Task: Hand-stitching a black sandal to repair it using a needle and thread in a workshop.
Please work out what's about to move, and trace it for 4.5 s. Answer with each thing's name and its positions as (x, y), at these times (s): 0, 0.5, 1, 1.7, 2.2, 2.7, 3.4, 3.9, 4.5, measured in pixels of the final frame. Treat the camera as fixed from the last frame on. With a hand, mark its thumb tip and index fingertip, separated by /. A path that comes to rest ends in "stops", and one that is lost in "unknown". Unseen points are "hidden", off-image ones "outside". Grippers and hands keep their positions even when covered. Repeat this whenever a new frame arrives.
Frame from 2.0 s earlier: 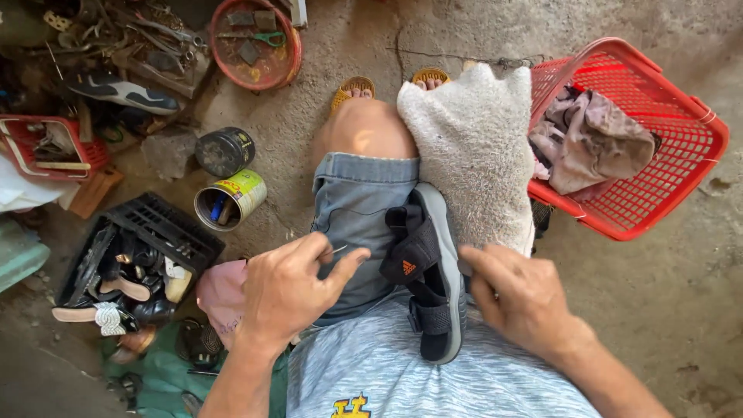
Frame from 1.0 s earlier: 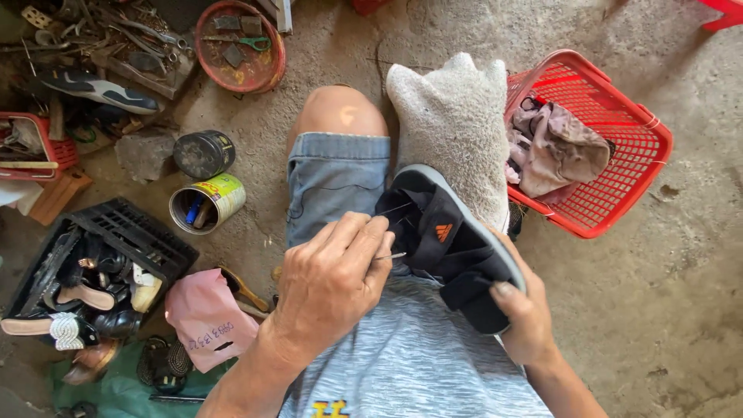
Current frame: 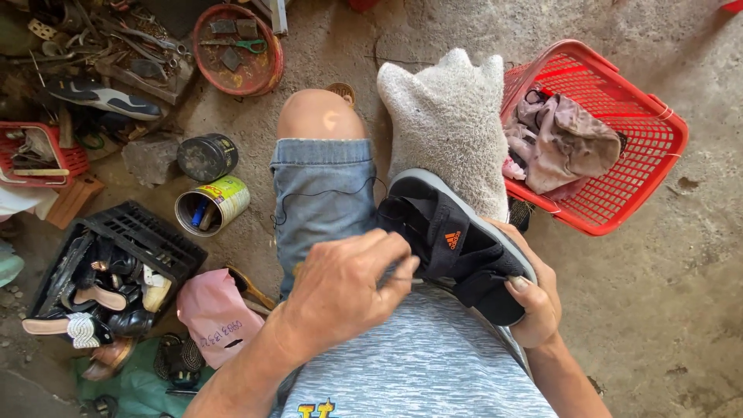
black sandal with grey sole and orange logo: (457, 246) (466, 243) (470, 241) (461, 242) (465, 240) (468, 238) (457, 244) (423, 233) (412, 232)
stitching awl with wooden handle: (389, 280) (409, 245) (369, 243) (394, 255) (401, 245) (409, 219) hidden hidden (337, 243)
thin black thread: (319, 194) (316, 193) (315, 192) (322, 193) (314, 192) (303, 195) (382, 226) (380, 216) (379, 206)
left hand: (408, 263)/(400, 265) (427, 221)/(411, 231) (405, 234)/(411, 232) (400, 217)/(409, 217) (403, 213)/(423, 195) (415, 191)/(424, 189) (214, 383)/(217, 386) unknown
right hand: (513, 280)/(474, 223) (526, 270)/(487, 219) (538, 258)/(495, 223) (510, 283)/(473, 227) (515, 271)/(488, 212) (519, 261)/(494, 214) (509, 288)/(494, 229) (451, 290)/(460, 227) (422, 300)/(447, 228)

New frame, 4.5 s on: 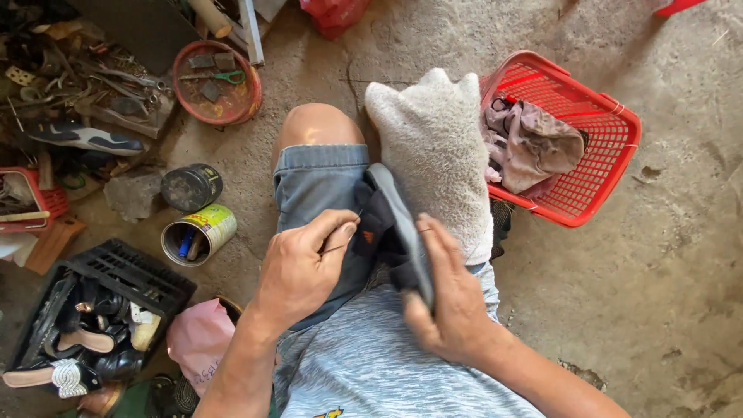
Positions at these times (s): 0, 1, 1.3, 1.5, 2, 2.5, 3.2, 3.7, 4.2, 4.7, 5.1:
black sandal with grey sole and orange logo: (395, 236) (385, 241) (451, 242) (460, 232) (470, 224) (465, 227) (470, 228) (419, 266) (425, 255) (422, 253) (417, 255)
stitching awl with wooden handle: (323, 252) (270, 235) (273, 255) (378, 210) (388, 216) (397, 222) (394, 225) hidden hidden hidden hidden
thin black thread: (360, 214) (328, 213) (317, 213) (340, 216) (397, 224) (452, 231) stops
left hand: (348, 228)/(354, 223) (279, 217)/(260, 196) (297, 253)/(292, 226) (396, 229)/(390, 197) (400, 193)/(402, 143) (383, 244)/(412, 215) (382, 244)/(411, 214) (341, 235)/(362, 229) (355, 217)/(364, 226) (367, 215)/(379, 220) (347, 216)/(358, 223)
right hand: (410, 298)/(426, 227) (409, 333)/(430, 233) (505, 259)/(494, 225) (522, 231)/(504, 205) (536, 216)/(507, 198) (530, 223)/(506, 197) (532, 231)/(509, 198) (443, 299)/(420, 272) (451, 291)/(427, 270) (451, 292)/(420, 271) (445, 295)/(409, 274)

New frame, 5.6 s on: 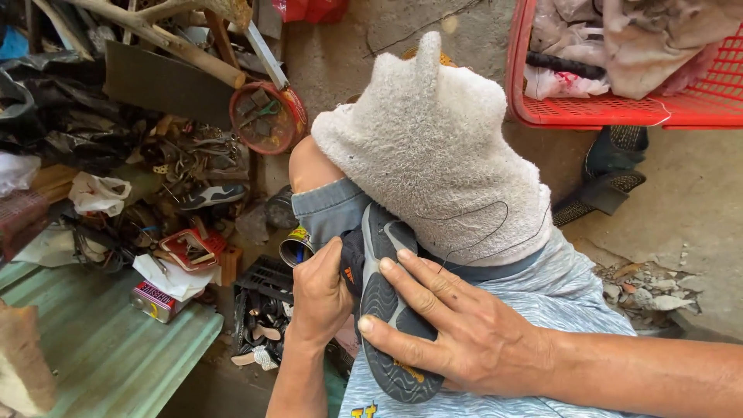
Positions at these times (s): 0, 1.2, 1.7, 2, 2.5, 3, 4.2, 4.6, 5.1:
black sandal with grey sole and orange logo: (392, 302) (377, 280) (384, 286) (394, 292) (402, 289) (398, 281) (411, 277) (375, 289) (397, 280)
stitching awl with wooden handle: hidden hidden hidden hidden hidden hidden (334, 283) (336, 283) (317, 300)
thin black thread: (502, 215) (502, 215) (502, 215) (503, 209) (504, 201) (506, 191) (510, 190) (487, 187) (382, 250)
left hand: (346, 253)/(346, 273) (337, 258)/(350, 252) (340, 249)/(356, 247) (331, 274)/(345, 272) (342, 283)/(352, 273) (340, 272)/(350, 266) (351, 273)/(330, 297) (342, 278)/(338, 292) (329, 282)/(325, 274)
right hand: (398, 348)/(370, 324) (387, 330)/(354, 320) (405, 323)/(360, 320) (535, 210)/(530, 201) (434, 311)/(428, 305) (426, 244)/(384, 218) (461, 258)/(433, 247) (377, 302)/(337, 241) (405, 274)/(374, 227)

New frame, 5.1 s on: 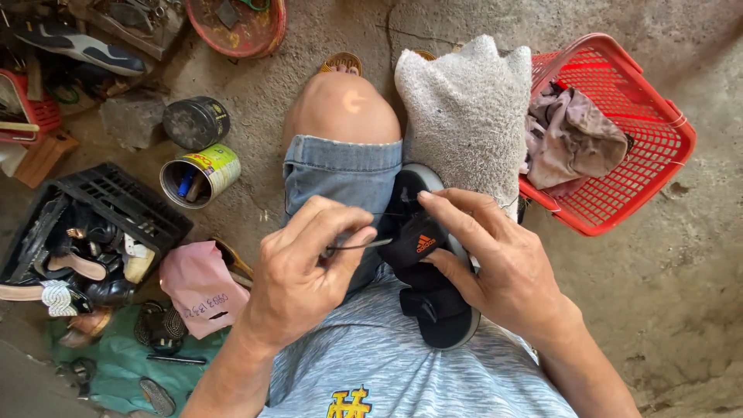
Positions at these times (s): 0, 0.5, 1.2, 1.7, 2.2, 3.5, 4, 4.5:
stitching awl with wooden handle: (346, 247) (391, 239) (412, 268) (418, 256) (428, 271) outside (384, 230) (389, 245)
thin black thread: (395, 221) (423, 216) (430, 213) (430, 205) (435, 207) (267, 222) (364, 231) (511, 245)
left hand: (370, 232)/(370, 222) (402, 222)/(399, 225) (401, 250)/(424, 232) (405, 236)/(419, 222) (420, 247)/(424, 214) (24, 263)/(18, 253) (382, 212)/(388, 207) (392, 233)/(408, 234)
right hand: (431, 252)/(430, 196) (474, 253)/(468, 225) (468, 260)/(443, 220) (463, 257)/(449, 200) (464, 259)/(454, 201) (448, 251)/(471, 174) (570, 255)/(548, 273) (566, 253)/(574, 267)

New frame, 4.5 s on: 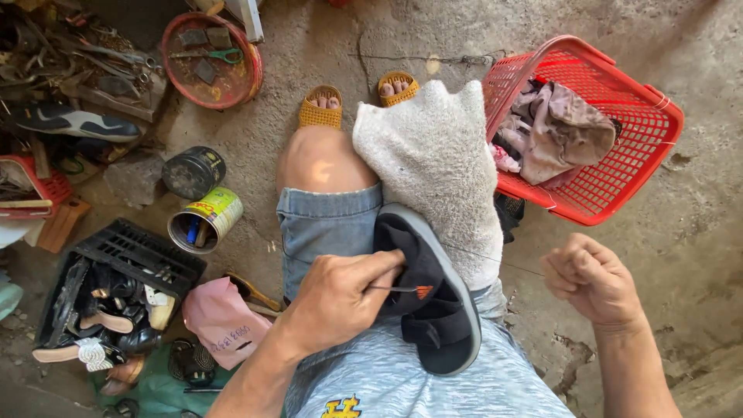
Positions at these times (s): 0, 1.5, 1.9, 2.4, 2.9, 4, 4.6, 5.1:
black sandal with grey sole and orange logo: (427, 289) (482, 242) (479, 250) (482, 251) (485, 287) (484, 272) (484, 283) (413, 317)
stitching awl with wooden handle: (376, 288) (444, 229) (435, 256) (436, 253) (376, 279) hidden hidden hidden
thin black thread: (499, 261) hidden hidden hidden hidden (495, 250) (495, 250) (470, 253)
left hand: (377, 276)/(392, 276) (426, 255)/(462, 219) (408, 284)/(446, 251) (405, 276)/(448, 248) (381, 297)/(407, 267) (353, 261)/(386, 263) (362, 263)/(362, 280) (336, 290)/(347, 303)
right hand: (553, 264)/(563, 276) (540, 236)/(518, 234) (539, 236)/(522, 242) (543, 239)/(535, 254) (506, 351)/(508, 267) (458, 333)/(444, 308) (466, 345)/(444, 321) (514, 252)/(525, 233)

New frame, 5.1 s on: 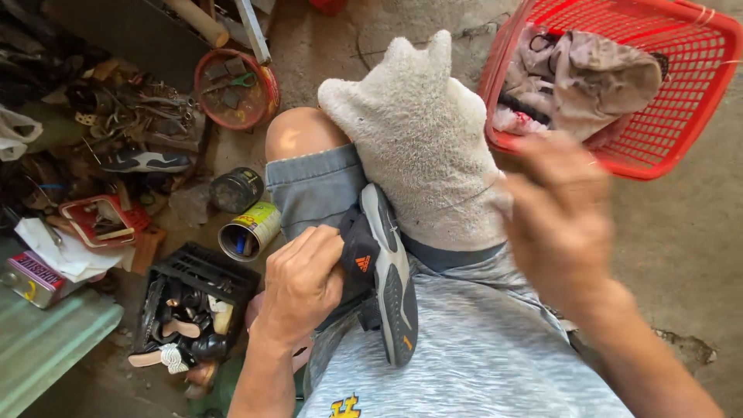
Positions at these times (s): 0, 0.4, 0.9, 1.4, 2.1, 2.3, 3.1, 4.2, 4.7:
black sandal with grey sole and orange logo: (385, 274) (387, 259) (387, 256) (386, 258) (386, 258) (386, 258) (410, 252) (419, 248) (417, 262)
stitching awl with wooden handle: hidden hidden hidden (322, 270) (294, 281) (285, 285) (335, 272) hidden (127, 331)
thin black thread: (462, 214) (440, 218) (412, 224) (410, 217) hidden hidden (374, 249) hidden (449, 215)
left hand: (318, 260)/(325, 269) (335, 249)/(343, 250) (337, 255)/(338, 255) (331, 268)/(313, 280) (322, 267)/(319, 292) (311, 267)/(311, 276) (363, 272)/(351, 285) (315, 308)/(293, 317) (115, 340)/(132, 354)
right hand: (494, 198)/(498, 173) (453, 291)/(441, 290) (432, 236)/(406, 198) (435, 210)/(408, 198) (466, 266)/(455, 270) (360, 288)/(346, 237) (415, 228)/(385, 199) (415, 226)/(382, 195) (530, 192)/(507, 189)

